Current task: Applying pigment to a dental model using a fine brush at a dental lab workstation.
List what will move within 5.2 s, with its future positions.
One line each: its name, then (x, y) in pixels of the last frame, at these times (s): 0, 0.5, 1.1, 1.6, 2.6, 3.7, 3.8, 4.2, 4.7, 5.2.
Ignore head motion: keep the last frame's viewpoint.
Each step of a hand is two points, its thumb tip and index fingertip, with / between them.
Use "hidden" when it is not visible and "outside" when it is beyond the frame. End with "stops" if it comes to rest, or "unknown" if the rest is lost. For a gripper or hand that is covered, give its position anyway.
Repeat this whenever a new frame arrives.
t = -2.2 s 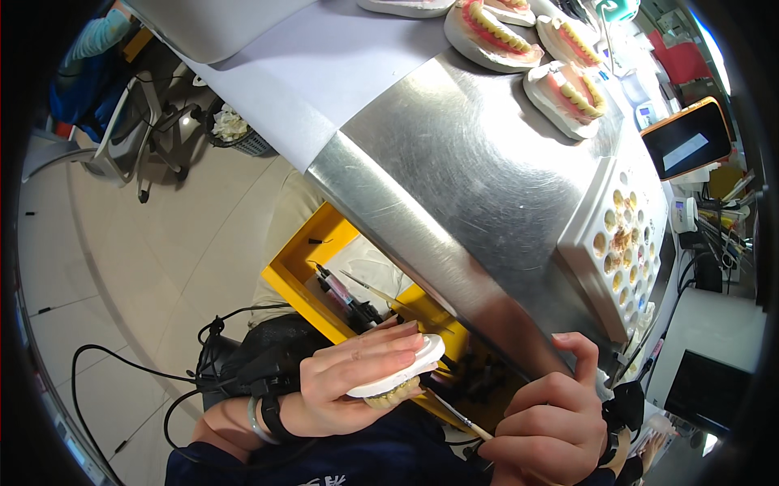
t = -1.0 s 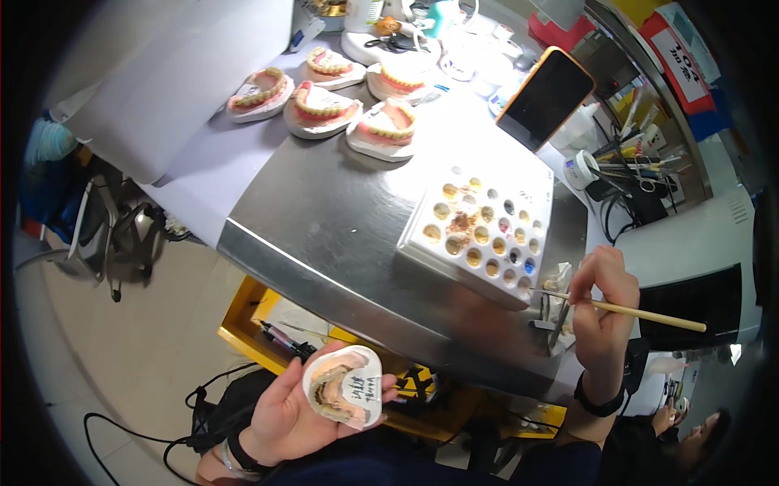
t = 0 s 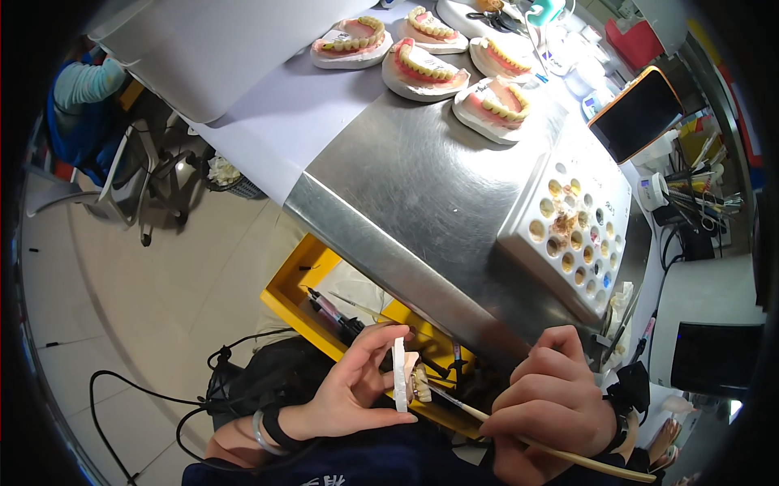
white plaster dental model with teeth and handwritten label: (408, 375) (393, 367) (404, 383) (403, 383) (400, 382) (395, 384) (392, 381) (385, 364) (401, 371) (398, 372)
fine brush with wooden handle: (536, 445) (497, 439) (469, 439) (471, 436) (480, 437) (676, 351) (673, 346) (676, 361) (543, 445) (487, 441)
left hand: (410, 422)/(406, 329) (416, 392)/(420, 340) (425, 392)/(433, 352) (421, 392)/(432, 351) (420, 392)/(429, 352) (353, 389)/(408, 326) (358, 398)/(401, 325) (394, 400)/(374, 321) (381, 370)/(398, 321) (421, 392)/(421, 347)
right hand: (504, 431)/(492, 428) (477, 427)/(471, 418) (460, 427)/(447, 421) (455, 433)/(446, 424) (460, 432)/(452, 424) (640, 337)/(645, 335) (639, 334)/(644, 332) (647, 348)/(653, 348) (499, 429)/(492, 433) (474, 435)/(465, 431)

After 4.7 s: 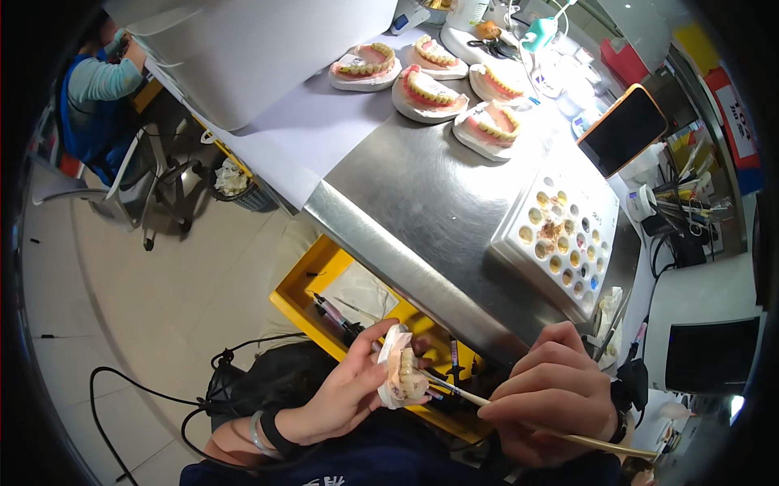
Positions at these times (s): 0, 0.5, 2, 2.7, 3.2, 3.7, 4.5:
white plaster dental model with teeth and handwritten label: (402, 367) (398, 370) (401, 373) (395, 371) (389, 355) (387, 361) (378, 358)
fine brush with wooden handle: (536, 425) (482, 425) (472, 422) (486, 418) (696, 406) (595, 367) (656, 404)
small metal hand tool: (600, 331) (600, 331) (600, 331) (600, 331) (600, 331) (598, 327) (650, 348)
left hand: (383, 362)/(399, 322) (420, 389)/(420, 347) (414, 384)/(419, 344) (417, 387)/(415, 346) (387, 371)/(393, 315) (352, 343)/(390, 320) (389, 399)/(363, 314)
right hand: (494, 414)/(487, 412) (470, 422)/(462, 415) (474, 418)/(463, 417) (472, 419)/(459, 413) (669, 394)/(658, 384) (587, 353)/(598, 345) (657, 360)/(658, 345)

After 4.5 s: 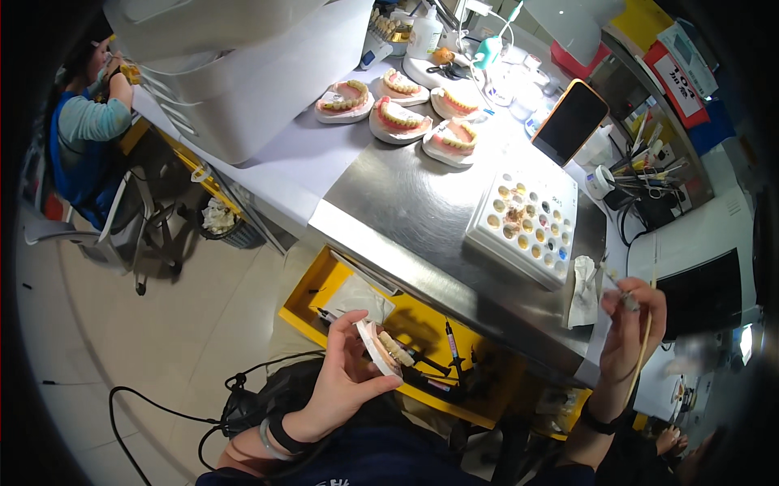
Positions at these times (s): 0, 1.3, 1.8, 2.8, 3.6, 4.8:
white plaster dental model with teeth and handwritten label: (383, 349) (397, 371) (396, 373) (396, 361) (375, 344) (389, 345)
fine brush with wooden handle: (644, 340) (507, 374) (612, 366) (634, 295) (635, 291) (437, 393)
small metal hand tool: (621, 292) (442, 389) (590, 335) (589, 302) hidden hidden
left hand: (399, 383)/(364, 313) (384, 356)/(396, 338) (392, 333)/(413, 337) (396, 377)/(404, 342) (403, 359)/(394, 330) (409, 352)/(386, 322)
right hand: (633, 302)/(630, 290) (462, 406)/(460, 392) (582, 341)/(593, 341) (602, 282)/(601, 281) (601, 285)/(598, 283) (424, 387)/(411, 378)

